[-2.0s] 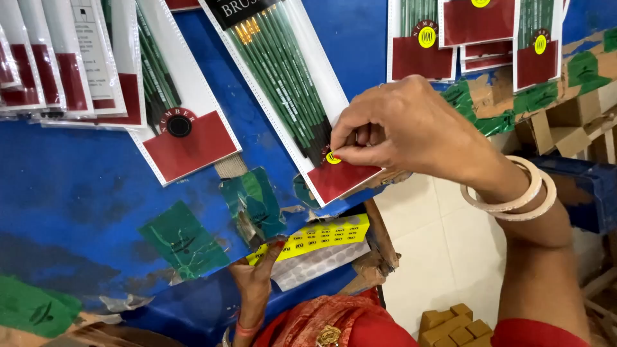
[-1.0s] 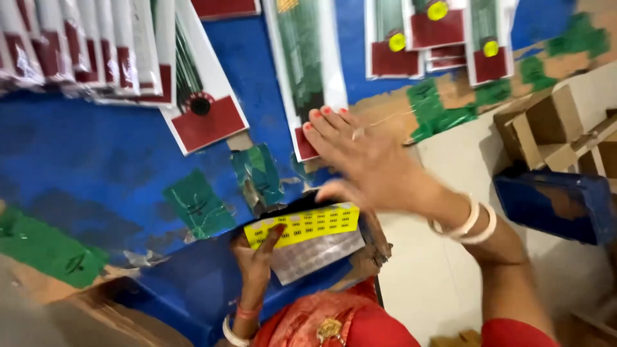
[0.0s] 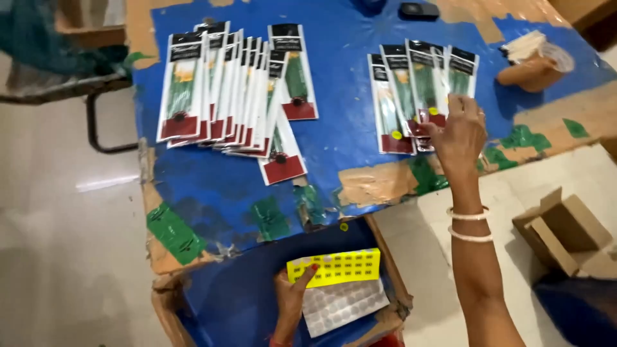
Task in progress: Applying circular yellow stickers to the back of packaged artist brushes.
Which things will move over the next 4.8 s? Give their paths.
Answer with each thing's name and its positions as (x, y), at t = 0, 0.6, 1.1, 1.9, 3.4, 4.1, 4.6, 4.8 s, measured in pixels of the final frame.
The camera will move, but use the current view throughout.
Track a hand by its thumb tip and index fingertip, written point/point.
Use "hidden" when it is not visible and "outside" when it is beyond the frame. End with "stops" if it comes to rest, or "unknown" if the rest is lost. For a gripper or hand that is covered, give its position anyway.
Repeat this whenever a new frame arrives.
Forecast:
packet of green brushes: (280, 140) (288, 146) (342, 157) stops
right hand: (421, 130)/(443, 103) (292, 154)/(307, 113) (369, 246)/(370, 228) (347, 263)/(349, 262) (374, 187)/(371, 186) (374, 188)/(370, 184) (369, 187)/(371, 170) (374, 170)/(372, 157)

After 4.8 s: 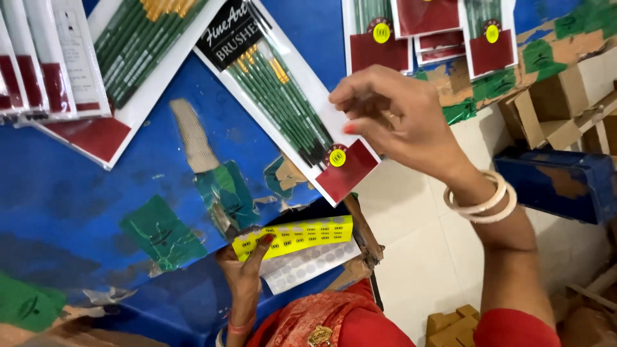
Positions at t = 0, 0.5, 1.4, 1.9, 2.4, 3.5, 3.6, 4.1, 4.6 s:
yellow sticker sheet: (301, 250) (300, 242) (298, 240) (300, 246) (300, 244) (294, 253) (296, 254) (301, 273) (284, 315)
packet of green brushes: (280, 94) (280, 94) (332, 114) (525, 19) (326, 104) stops
packet of green brushes: (135, 58) (135, 58) (135, 58) (135, 58) (170, 3) (252, 87) (259, 83) (252, 124) (238, 177)
round yellow sticker: (337, 157) (337, 157) (355, 155) (485, 73) outside outside outside outside hidden
left hand: (268, 239)/(259, 230) (269, 233)/(263, 225) (266, 223)/(258, 214) (268, 226)/(264, 217) (267, 226)/(261, 218) (256, 241)/(257, 232) (258, 246)/(259, 236) (261, 260)/(262, 251) (272, 282)/(271, 268)
right hand: (343, 128)/(339, 99) (342, 202)/(339, 152) (357, 173)/(385, 128) (522, 94)/(536, 69) (111, 78)/(67, 6) (228, 142)/(161, 129) (235, 134)/(185, 120) (236, 170)/(175, 196) (291, 298)/(282, 294)

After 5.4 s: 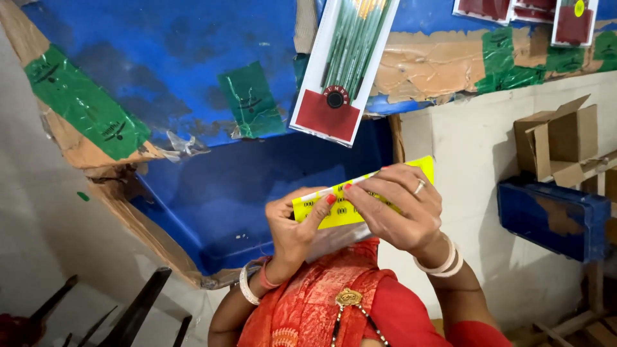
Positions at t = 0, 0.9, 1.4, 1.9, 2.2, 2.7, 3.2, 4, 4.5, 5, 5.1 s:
yellow sticker sheet: (342, 207) (347, 202) (343, 201) (342, 202) (343, 203) (344, 206) (342, 208) (356, 203) (331, 190) stops
round yellow sticker: hidden hidden hidden hidden hidden hidden hidden (358, 177) (343, 90) (343, 99) (341, 100)
left hand: (328, 197)/(328, 191) (336, 204)/(333, 194) (332, 205)/(330, 195) (331, 203)/(329, 195) (331, 201)/(328, 194) (329, 198)/(328, 192) (331, 198)/(330, 192) (328, 201)/(331, 195) (307, 174)/(305, 168) (308, 175)/(305, 179) (307, 176)/(304, 181)
right hand: (358, 191)/(352, 188) (348, 196)/(352, 191) (346, 197)/(348, 194) (350, 196)/(349, 192) (352, 195)/(352, 192) (352, 193)/(356, 191) (353, 198)/(351, 196) (369, 179)/(369, 173) (354, 95)/(360, 90) (348, 115)/(352, 106) (348, 115)/(351, 106)

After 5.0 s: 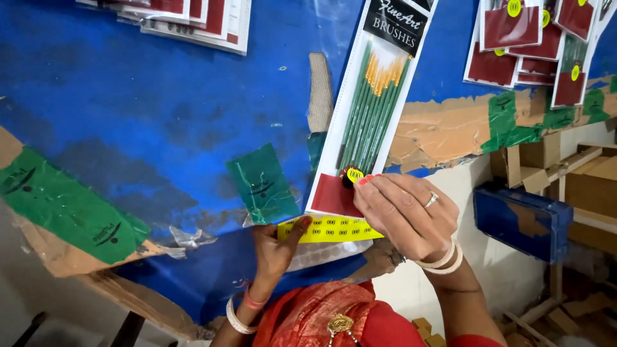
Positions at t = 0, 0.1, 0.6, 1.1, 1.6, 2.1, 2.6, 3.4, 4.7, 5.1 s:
yellow sticker sheet: (328, 236) (328, 237) (344, 242) (344, 242) (344, 241) (343, 240) (344, 240) (333, 246) (322, 226) (315, 220)
left hand: (306, 220)/(303, 222) (305, 220)/(302, 223) (318, 247)/(325, 240) (321, 246)/(326, 238) (319, 243)/(323, 236) (316, 241)/(322, 234) (317, 241)/(321, 234) (313, 242)/(318, 235) (290, 205)/(287, 196) (285, 201)/(283, 194)
right hand: (359, 188)/(365, 184) (359, 188)/(364, 184) (356, 195)/(358, 189) (354, 197)/(359, 189) (355, 199)/(360, 190) (354, 198)/(356, 189) (371, 203)/(360, 188) (353, 218)/(353, 183) (379, 54)/outside (332, 209)/(362, 137)

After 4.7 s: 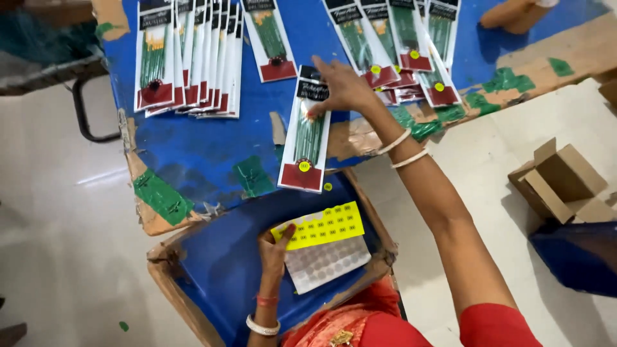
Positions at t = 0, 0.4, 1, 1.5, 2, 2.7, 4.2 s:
yellow sticker sheet: (323, 244) (318, 242) (321, 247) (319, 247) (322, 247) (327, 247) (328, 256)
packet of green brushes: (307, 128) (307, 128) (304, 133) (390, 25) (379, 66) stops
packet of green brushes: (269, 37) (269, 37) (269, 37) (269, 37) (279, 33) (299, 107) (299, 107)
left hand: (294, 228)/(292, 224) (291, 226)/(289, 223) (293, 225)/(293, 223) (291, 225)/(291, 222) (295, 231)/(293, 226) (296, 240)/(296, 236) (301, 240)/(301, 240)
right hand: (311, 111)/(317, 50) (293, 186)/(284, 131) (308, 202)/(294, 177) (428, 61)/(414, 48) (255, 64)/(281, 31) (336, 177)/(332, 146) (349, 149)/(345, 144)

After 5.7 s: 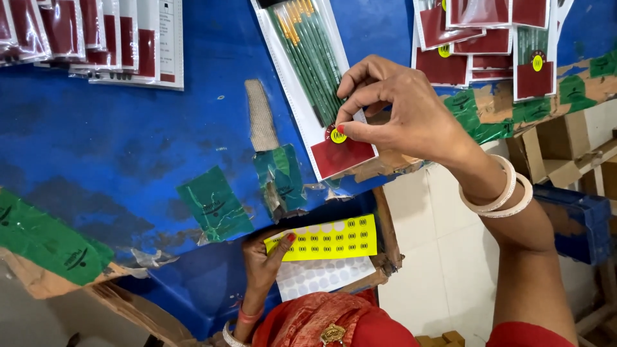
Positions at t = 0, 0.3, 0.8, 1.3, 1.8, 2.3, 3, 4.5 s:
yellow sticker sheet: (323, 251) (323, 251) (323, 250) (322, 250) (318, 249) (315, 256) (318, 236) (315, 254)
packet of green brushes: (310, 72) (310, 72) (310, 72) (310, 72) (298, 51) outside (463, 10) (463, 10)
packet of green brushes: outside outside outside outside outside outside outside (295, 32)
round yellow sticker: (338, 136) (338, 135) (333, 133) (336, 130) (331, 131) (379, 104) (455, 62) (455, 62)
left hand: (291, 237)/(289, 229) (291, 237)/(289, 229) (291, 236)/(289, 229) (291, 235)/(289, 229) (289, 229)/(290, 228) (285, 229)/(287, 223) (287, 229)/(288, 222) (277, 234)/(277, 228)
right hand: (342, 131)/(344, 124) (341, 130)/(342, 122) (337, 130)/(342, 105) (336, 184)/(338, 129) (308, 146)/(355, 72) (470, 86)/(488, 37) outside (302, 58)/outside

